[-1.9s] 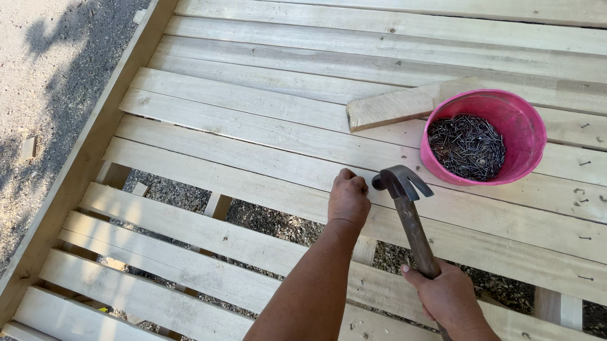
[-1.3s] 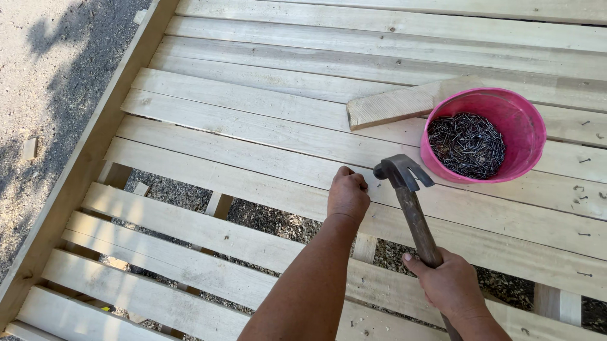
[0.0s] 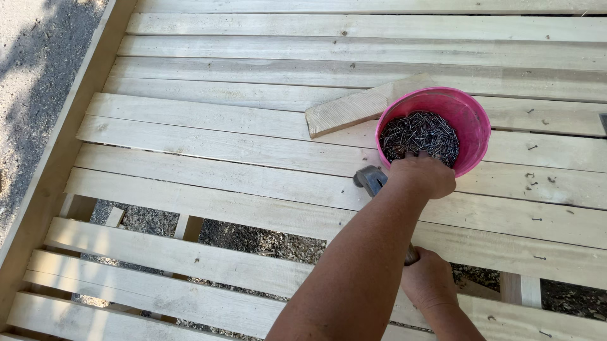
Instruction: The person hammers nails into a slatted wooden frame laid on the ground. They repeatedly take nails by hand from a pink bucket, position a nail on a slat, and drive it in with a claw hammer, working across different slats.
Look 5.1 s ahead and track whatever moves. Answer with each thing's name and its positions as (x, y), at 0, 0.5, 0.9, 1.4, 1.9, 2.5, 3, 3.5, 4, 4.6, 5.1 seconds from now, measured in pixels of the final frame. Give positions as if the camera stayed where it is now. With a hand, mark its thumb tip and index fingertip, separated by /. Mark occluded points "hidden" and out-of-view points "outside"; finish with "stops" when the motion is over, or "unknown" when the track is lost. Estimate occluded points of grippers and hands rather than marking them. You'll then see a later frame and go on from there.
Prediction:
claw hammer: (384, 201) (391, 223) (395, 223) (392, 224) (398, 229) (390, 227) (395, 214) (418, 205) (417, 213) stops
small metal nail: hidden hidden hidden hidden hidden (425, 155) (330, 164) (341, 163) (352, 169) (356, 167) (357, 168)
left hand: (443, 175)/(434, 165) (430, 152)/(429, 148) (427, 150)/(421, 145) (417, 150)/(431, 145) (431, 165)/(443, 157) (427, 156)/(428, 151) (329, 166)/(326, 164) (339, 163)/(341, 159) (353, 167)/(353, 167) stops
right hand: (391, 251)/(401, 268) (395, 257)/(404, 266) (396, 258)/(406, 267) (396, 261)/(406, 273) (398, 263)/(407, 271) (393, 261)/(402, 268) (396, 259)/(413, 268) (411, 252)/(425, 264) (410, 260)/(426, 266) stops

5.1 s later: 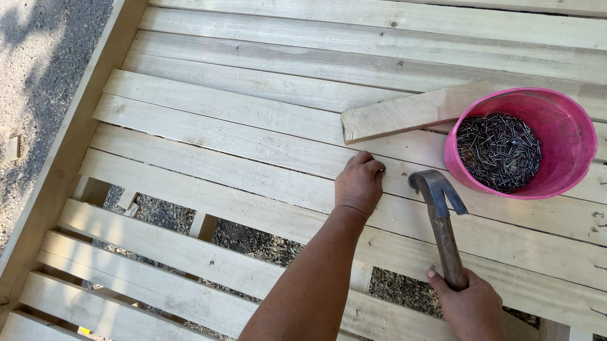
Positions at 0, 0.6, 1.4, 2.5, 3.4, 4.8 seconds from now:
claw hammer: (442, 224) (433, 209) (433, 185) (442, 206) (423, 203) (418, 202)
small metal nail: (383, 172) (385, 172) (368, 180) hidden hidden hidden
left hand: (383, 171)/(383, 172) (383, 172)/(382, 172) (364, 178)/(367, 177) (360, 185)/(371, 175) (349, 186)/(358, 173) (346, 187)/(357, 176)
right hand: (429, 274)/(444, 285) (418, 263)/(435, 268) (422, 243)/(439, 247) (431, 257)/(442, 266) (415, 253)/(427, 265) (413, 253)/(423, 263)

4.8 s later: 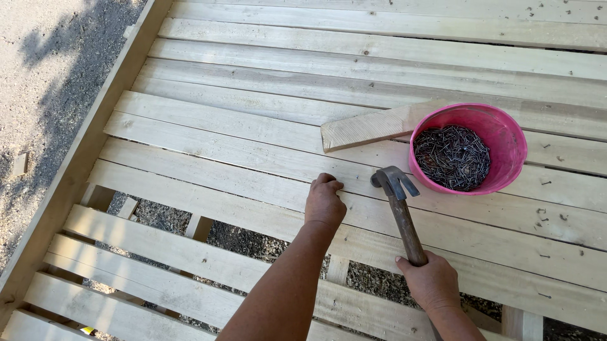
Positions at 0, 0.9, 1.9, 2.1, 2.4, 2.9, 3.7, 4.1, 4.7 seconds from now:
claw hammer: (401, 211) (405, 214) (405, 217) (406, 217) (407, 217) (417, 230) (403, 214) stops
left hand: (334, 197)/(344, 187) (336, 199)/(345, 190) (337, 200)/(346, 190) (338, 201)/(346, 190) (338, 203)/(345, 190) (341, 207)/(344, 192) (341, 208)/(346, 196) (346, 196)/(347, 185) (377, 172)/(386, 151)
right hand: (397, 260)/(408, 269) (400, 262)/(411, 270) (402, 263)/(414, 268) (402, 265)/(414, 272) (402, 264)/(415, 272) (398, 277)/(409, 294) (410, 264)/(420, 268) (400, 256)/(410, 257) (407, 255)/(415, 260)

